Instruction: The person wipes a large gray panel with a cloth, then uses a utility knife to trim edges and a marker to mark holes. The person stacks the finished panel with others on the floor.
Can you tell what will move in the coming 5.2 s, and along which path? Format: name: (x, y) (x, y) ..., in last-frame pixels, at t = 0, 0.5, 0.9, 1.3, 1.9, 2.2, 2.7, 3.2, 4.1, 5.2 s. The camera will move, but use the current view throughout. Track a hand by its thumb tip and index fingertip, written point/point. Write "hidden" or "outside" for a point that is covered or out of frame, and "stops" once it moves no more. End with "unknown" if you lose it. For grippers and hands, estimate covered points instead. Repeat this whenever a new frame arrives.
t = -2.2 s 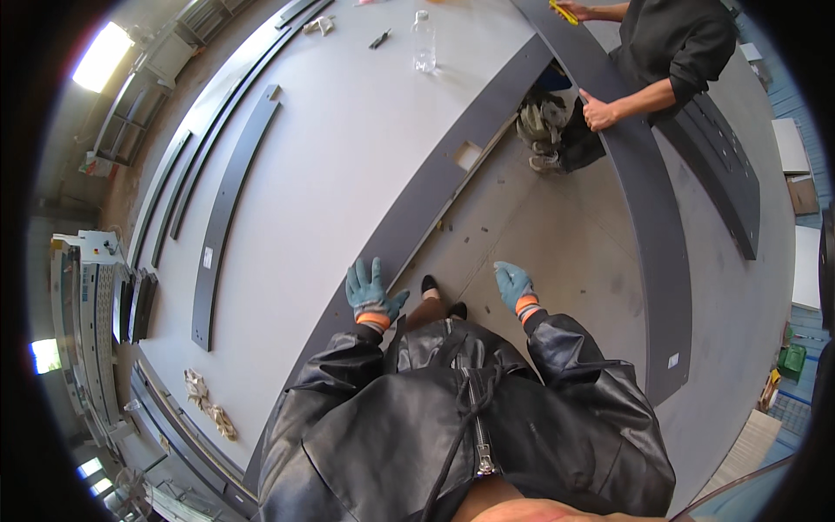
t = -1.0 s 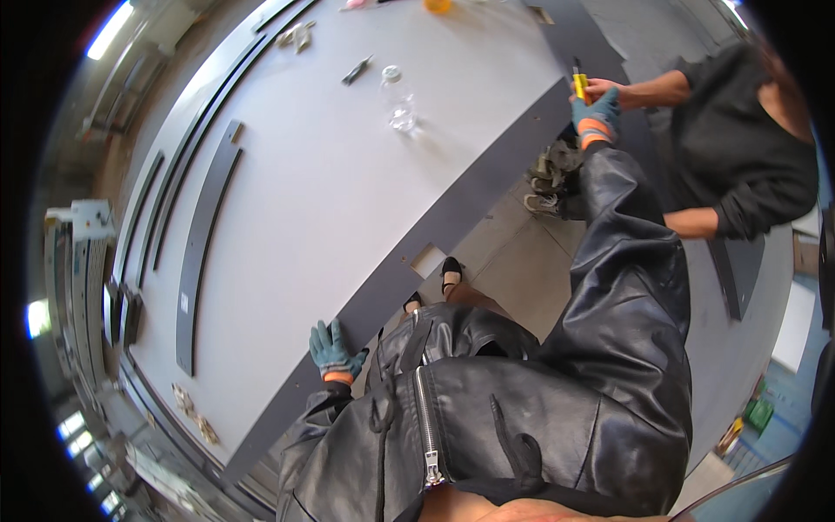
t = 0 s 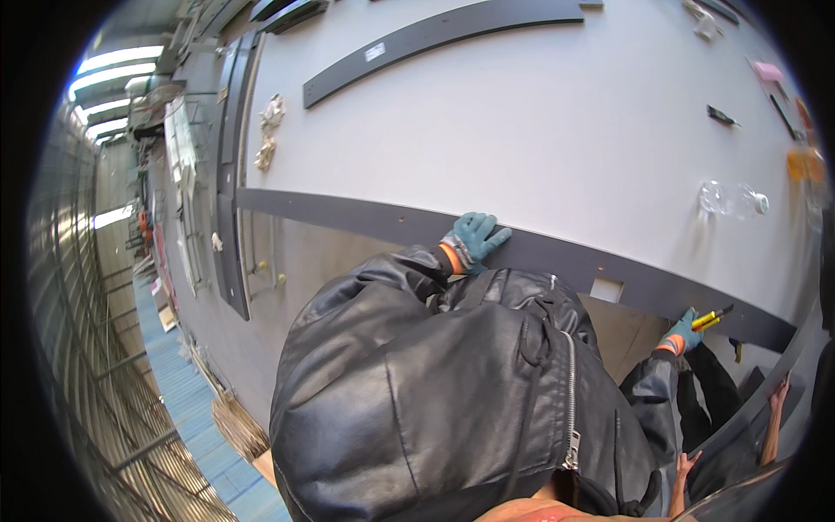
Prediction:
yellow utility knife: (707, 320) (728, 304) (731, 304) (724, 306) (726, 307) (703, 303) (535, 338) (449, 383) (397, 398) (451, 406)
long narrow gray notched board: (545, 256) (561, 248) (566, 228) (567, 227) (582, 210) (599, 182) (582, 170) stops
left hand: (489, 264)/(510, 230) (479, 255)/(497, 216) (489, 235)/(509, 197) (491, 230)/(511, 195) (506, 217)/(526, 177) (535, 197)/(554, 153) (486, 237)/(487, 210) (453, 259)/(452, 224) (409, 243)/(427, 230) (472, 294)/(472, 267)
right hand: (694, 310)/(695, 317) (692, 291)/(694, 308) (699, 279)/(701, 296) (702, 275)/(704, 295) (713, 269)/(713, 282) (689, 284)/(687, 296) (529, 305)/(538, 309) (469, 338)/(482, 342) (436, 346)/(446, 349) (485, 360)/(493, 364)

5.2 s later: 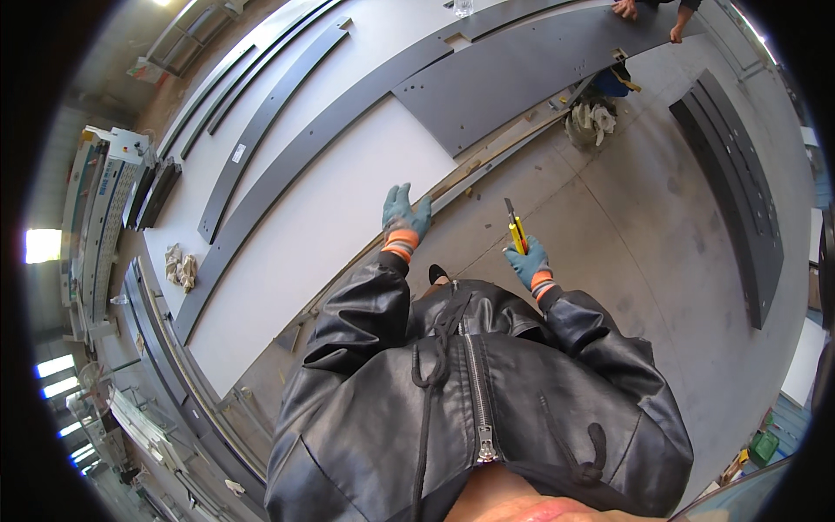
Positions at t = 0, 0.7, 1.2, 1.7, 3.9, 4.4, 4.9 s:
yellow utility knife: (517, 232) (579, 165) (575, 95) (538, 107) (492, 188) (495, 192) (493, 196)
wide gray panel with drilled holes: (561, 52) (523, 62) (471, 97) (424, 126) (427, 118) stops
left hand: (426, 199)/(405, 186) (432, 204)/(404, 170) (358, 283)/(318, 264) (320, 322)/(290, 302) (463, 182)/(455, 183) stops
right hand: (504, 248)/(514, 247) (569, 172)/(572, 179) (556, 99)/(566, 108) (514, 116)/(525, 127) (489, 195)/(497, 192) (491, 197)/(495, 188) (489, 203)/(495, 190)

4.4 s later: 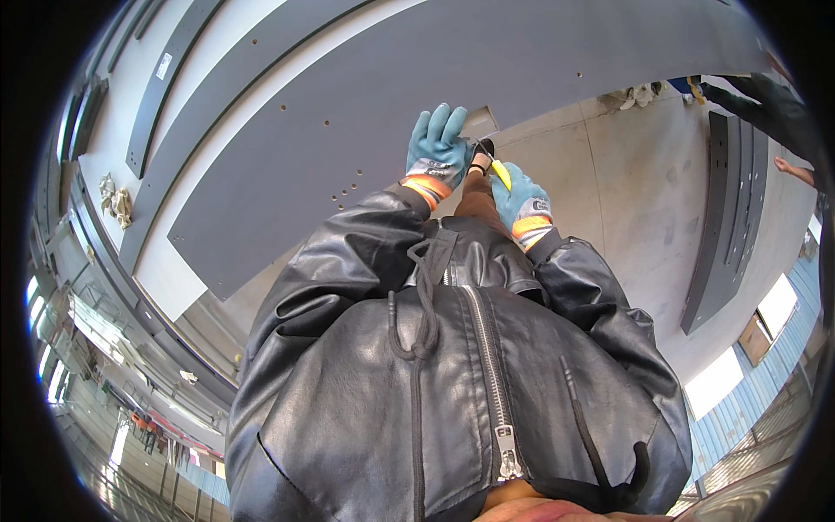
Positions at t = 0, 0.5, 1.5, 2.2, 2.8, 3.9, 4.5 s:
yellow utility knife: (500, 171) (496, 171) (494, 166) (493, 165) (522, 200) (465, 183) (474, 177)
left hand: (468, 148)/(455, 148) (471, 151)/(457, 150) (469, 151)/(458, 150) (470, 147)/(456, 147) (465, 145)/(457, 133) (429, 124)/(418, 94) (436, 114)/(424, 87)
right hand: (493, 178)/(502, 163) (488, 180)/(500, 162) (488, 174)/(501, 168) (488, 176)/(502, 180) (509, 205)/(516, 207) (467, 153)/(458, 163) (475, 149)/(463, 154)

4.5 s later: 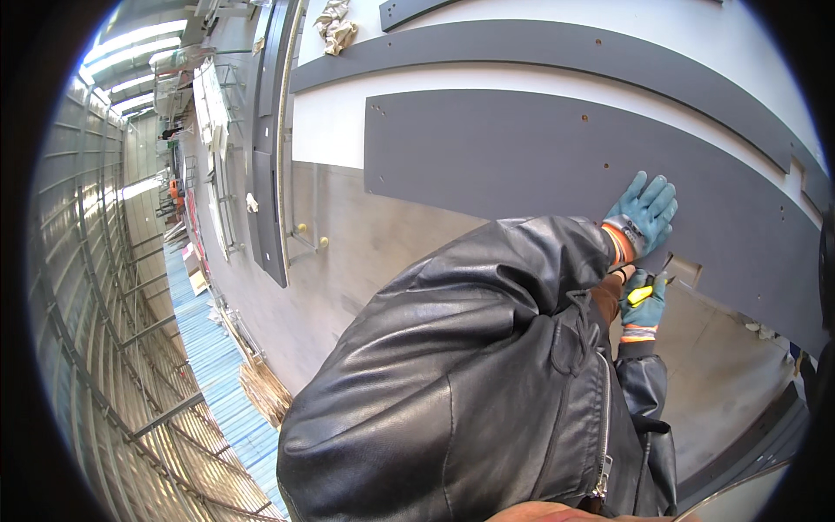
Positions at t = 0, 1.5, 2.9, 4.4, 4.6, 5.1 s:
yellow utility knife: (641, 294) (678, 274) (603, 223) (571, 196) (585, 211) (631, 290)
left hand: (664, 229)/(673, 202) (650, 217)/(659, 193) (500, 160)/(490, 122) (412, 203)/(404, 185) (362, 205)/(365, 223) (527, 154)/(529, 135)
right hand: (658, 274)/(648, 270) (676, 274)/(697, 269) (585, 216)/(606, 212) (547, 196)/(565, 187) (563, 210)/(581, 206) (621, 281)/(638, 283)

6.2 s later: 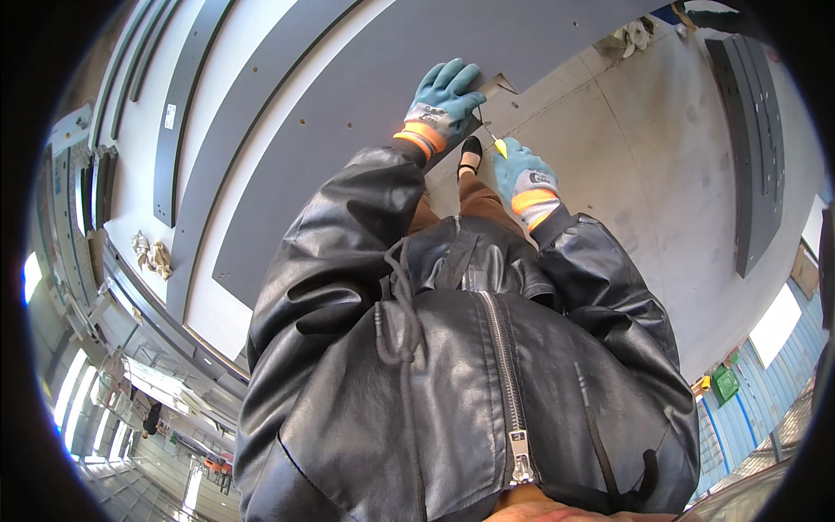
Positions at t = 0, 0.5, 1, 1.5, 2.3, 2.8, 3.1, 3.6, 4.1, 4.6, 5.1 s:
yellow utility knife: (500, 146) (499, 148) (505, 198) (522, 146) (533, 117) (536, 119) (532, 123) (542, 179) (540, 140) (536, 122) (533, 146)
left hand: (466, 107)/(483, 97) (466, 111)/(481, 102) (466, 111)/(482, 102) (464, 109)/(479, 102) (494, 101)/(496, 92) (498, 101)/(499, 93) (495, 102)/(495, 94) (504, 112)/(493, 99) (493, 92)/(490, 89) stops
right hand: (493, 156)/(508, 149) (498, 157)/(512, 157) (502, 208)/(511, 209) (513, 155)/(521, 148) (529, 128)/(543, 131) (532, 128)/(548, 136) (529, 132)/(541, 138) (540, 185)/(547, 190) (535, 148)/(542, 141) (530, 129)/(541, 120) (529, 153)/(537, 154)

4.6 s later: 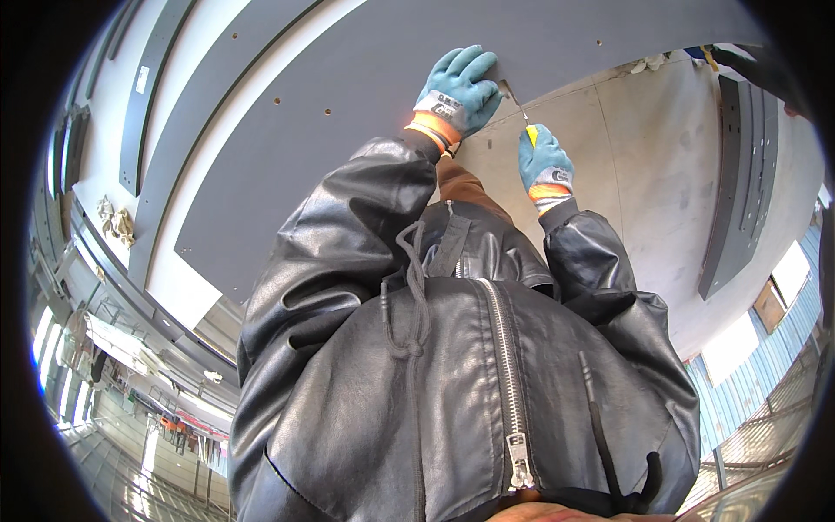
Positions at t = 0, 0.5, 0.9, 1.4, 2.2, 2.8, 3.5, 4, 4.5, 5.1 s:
yellow utility knife: (531, 133) (521, 151) (565, 131) outside hidden hidden hidden hidden hidden hidden
small black tube: hidden hidden hidden hidden hidden hidden (266, 287) (192, 330) (152, 347) (151, 283)
left hand: (495, 93)/(492, 89) (498, 96)/(495, 90) (490, 90)/(481, 66) (496, 95)/(485, 59) (488, 111)/(476, 74) (500, 90)/(481, 56) (327, 222)/(310, 183) (253, 298)/(255, 287) (216, 312)/(225, 309) (199, 295)/(203, 293)
right hand: (522, 135)/(535, 127) (514, 155)/(522, 156) (549, 136)/(555, 121) outside unknown

